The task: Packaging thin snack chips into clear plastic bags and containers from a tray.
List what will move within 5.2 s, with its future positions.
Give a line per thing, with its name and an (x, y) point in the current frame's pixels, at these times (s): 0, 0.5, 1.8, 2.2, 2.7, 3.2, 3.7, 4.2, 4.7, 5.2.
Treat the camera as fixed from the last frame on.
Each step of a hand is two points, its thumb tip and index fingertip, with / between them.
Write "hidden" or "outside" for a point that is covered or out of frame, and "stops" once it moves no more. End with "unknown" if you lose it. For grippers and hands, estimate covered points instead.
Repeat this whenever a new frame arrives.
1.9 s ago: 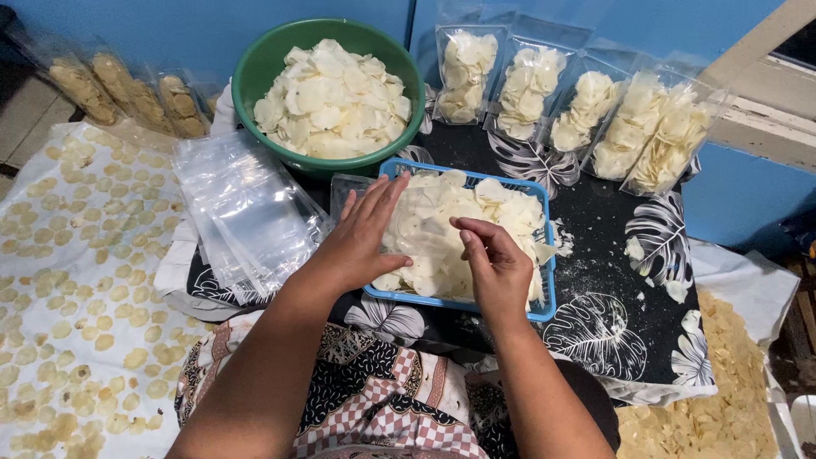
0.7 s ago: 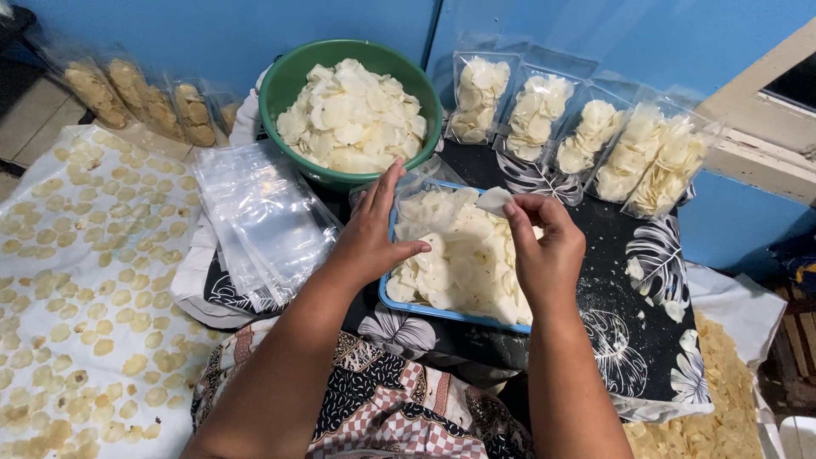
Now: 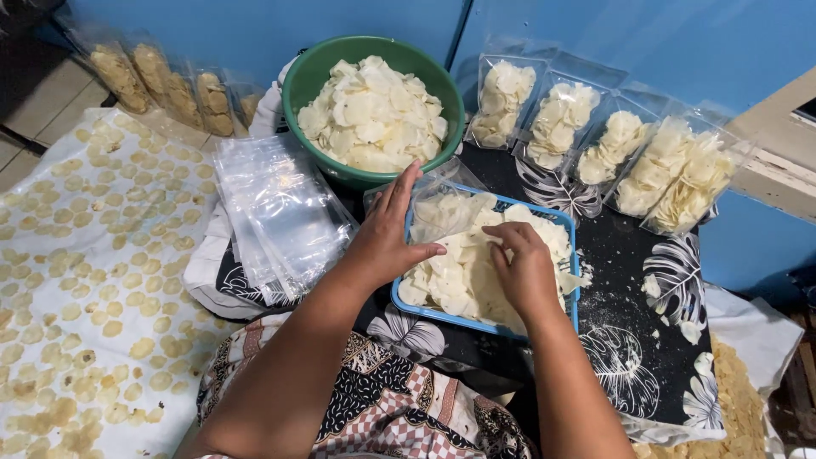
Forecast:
clear plastic zip bag: (421, 201) (419, 208) (417, 205) (416, 210) (416, 211) (415, 210) (414, 214) (413, 208) (367, 171) (409, 199)
thin pale chip: (490, 231) (513, 215) hidden hidden hidden hidden hidden hidden hidden hidden
thin pale chip: hidden hidden hidden hidden hidden hidden hidden hidden (476, 250) (499, 218)
left hand: (442, 252)/(416, 163) (443, 255)/(422, 169) (441, 251)/(420, 166) (440, 261)/(428, 173) (441, 264)/(428, 173) (442, 260)/(425, 172) (440, 265)/(430, 175) (439, 258)/(424, 169) (392, 178)/(328, 124) (432, 246)/(406, 156)
right hand: (493, 250)/(485, 232) (521, 229)/(519, 223) (502, 234)/(498, 226) (531, 219)/(538, 216) (518, 225)/(510, 216) (492, 244)/(498, 224) (512, 226)/(509, 220) (491, 244)/(481, 233) (483, 246)/(484, 241) (515, 224)/(511, 222)

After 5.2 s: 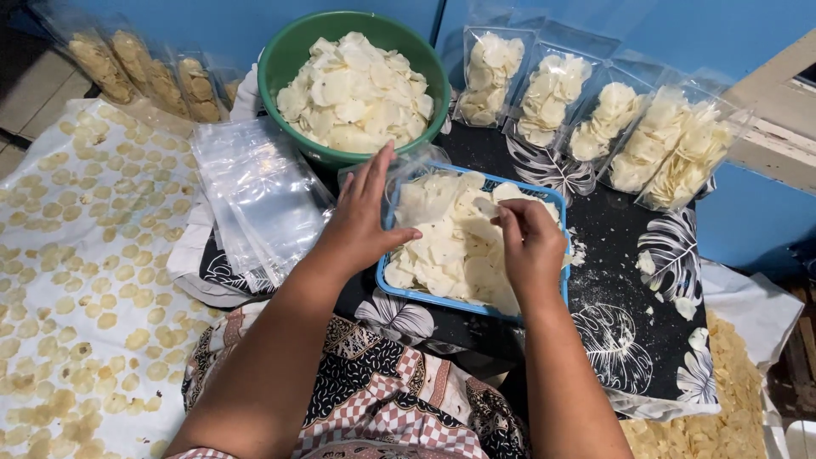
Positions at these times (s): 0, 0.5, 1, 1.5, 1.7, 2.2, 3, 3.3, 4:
clear plastic zip bag: (393, 189) (398, 203) (398, 196) (396, 202) stops
thin pale chip: hidden hidden (436, 240) (486, 204) (457, 217) hidden hidden hidden hidden
left hand: (418, 237)/(388, 144) (425, 255)/(412, 160) (423, 244)/(399, 152) (421, 254)/(410, 161) (422, 254)/(412, 161) (424, 249)/(407, 157) (424, 251)/(408, 157) (424, 254)/(414, 162) (425, 254)/(415, 162)
right hand: (504, 212)/(499, 210) (482, 217)/(471, 204) (459, 268)/(444, 250) (503, 211)/(498, 212) (480, 222)/(471, 213) (512, 226)/(528, 196) (512, 226)/(510, 203) (501, 223)/(504, 193) (482, 223)/(476, 189)

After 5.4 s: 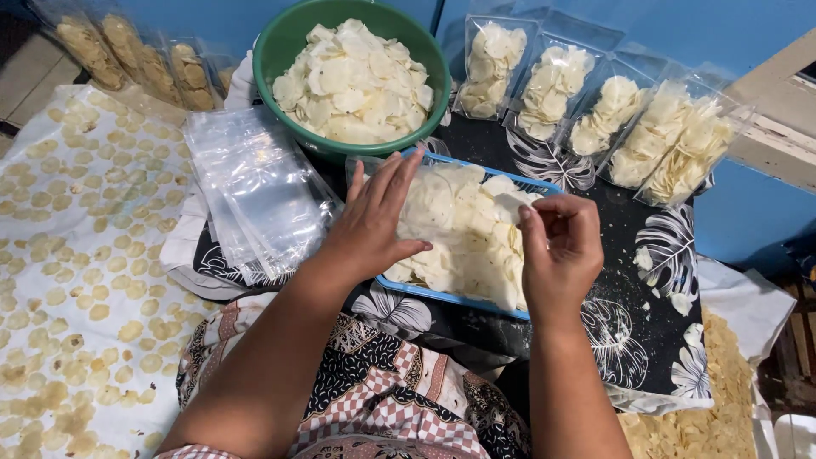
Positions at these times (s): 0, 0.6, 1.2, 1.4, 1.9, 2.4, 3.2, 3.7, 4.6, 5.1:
clear plastic zip bag: (399, 194) (391, 185) (374, 172) (376, 180) (354, 205) (350, 221) (359, 234) (366, 208) (388, 204) (387, 197)
left hand: (426, 250)/(416, 153) (422, 229)/(382, 135) (417, 205)/(333, 121) (417, 215)/(345, 130) (323, 226)/(350, 155) (323, 207)/(357, 170) (387, 216)/(395, 196) (407, 244)/(380, 191) (426, 256)/(384, 141) (421, 245)/(363, 133)
right hand: (527, 208)/(539, 208) (537, 215)/(548, 194) (403, 249)/(411, 213) (385, 236)/(397, 236) (394, 220)/(394, 229) (388, 221)/(396, 218) (403, 240)/(404, 239) (476, 235)/(476, 230) (463, 214)/(466, 213) (455, 215)/(450, 214)

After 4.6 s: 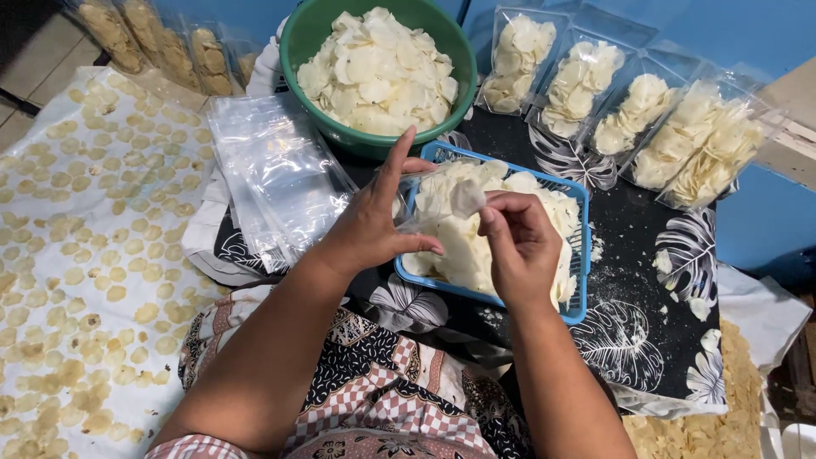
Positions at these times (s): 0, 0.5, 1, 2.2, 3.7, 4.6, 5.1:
clear plastic zip bag: (411, 198) (409, 190) (400, 180) (408, 190) (413, 193) (419, 183) (417, 194)
left hand: (446, 252)/(410, 133) (440, 241)/(389, 124) (433, 225)/(397, 142) (438, 232)/(413, 150) (440, 235)/(416, 150) (449, 225)/(428, 135) (452, 235)/(442, 147)
right hand: (486, 211)/(488, 209) (476, 211)/(471, 210) (457, 262)/(452, 241) (476, 205)/(462, 174) (483, 201)/(473, 188) (481, 206)/(486, 204) (479, 201)/(466, 180)

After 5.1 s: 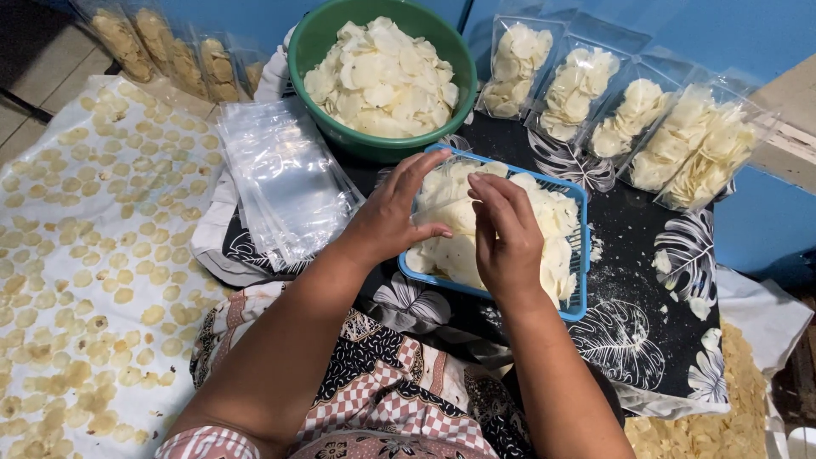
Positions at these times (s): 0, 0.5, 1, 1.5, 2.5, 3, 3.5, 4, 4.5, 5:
clear plastic zip bag: (421, 194) (418, 180) (419, 179) (427, 190) (425, 191) (423, 192) (407, 178) (382, 180) (425, 199) (399, 175)
left hand: (455, 233)/(445, 147) (448, 224)/(426, 137) (451, 224)/(425, 134) (456, 239)/(443, 149) (453, 234)/(436, 146) (453, 238)/(442, 151) (440, 199)/(406, 124) (383, 147)/(348, 100) (448, 232)/(445, 155) (431, 196)/(399, 121)
right hand: (481, 199)/(469, 179) (466, 263)/(473, 229) (477, 230)/(481, 224) (477, 202)/(466, 184) (500, 201)/(498, 196) (484, 202)/(474, 176) (486, 252)/(494, 227) (500, 237)/(498, 236) (491, 200)/(486, 204) (490, 200)/(473, 194)

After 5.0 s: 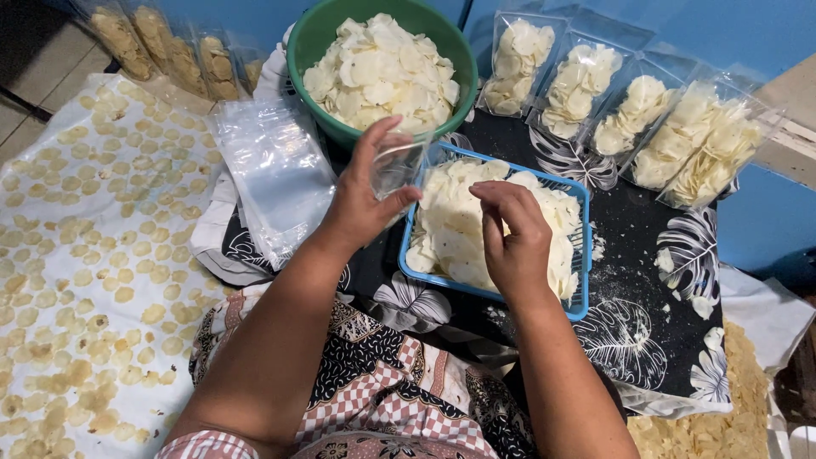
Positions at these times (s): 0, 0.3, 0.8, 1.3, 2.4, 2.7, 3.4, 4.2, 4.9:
clear plastic zip bag: (395, 173) (382, 185) (390, 176) (396, 177) (398, 209) (393, 200) (402, 182) (411, 202) (395, 175)
thin pale chip: hidden hidden hidden (474, 211) (427, 210) hidden hidden hidden hidden
thin pale chip: hidden hidden hidden hidden hidden hidden (449, 232) (436, 195) hidden
left hand: (428, 194)/(396, 118) (404, 167)/(367, 109) (426, 191)/(395, 123) (426, 194)/(398, 124) (422, 237)/(424, 154) (421, 225)/(418, 145) (420, 233)/(404, 130) (437, 261)/(433, 153) (423, 223)/(398, 126)
right hand: (487, 198)/(470, 193) (490, 198)/(475, 189) (504, 194)/(488, 189) (473, 231)/(476, 196) (464, 212)/(448, 215) (489, 201)/(475, 199) (465, 241)/(462, 236) (464, 210)/(453, 194) (478, 231)/(475, 204)

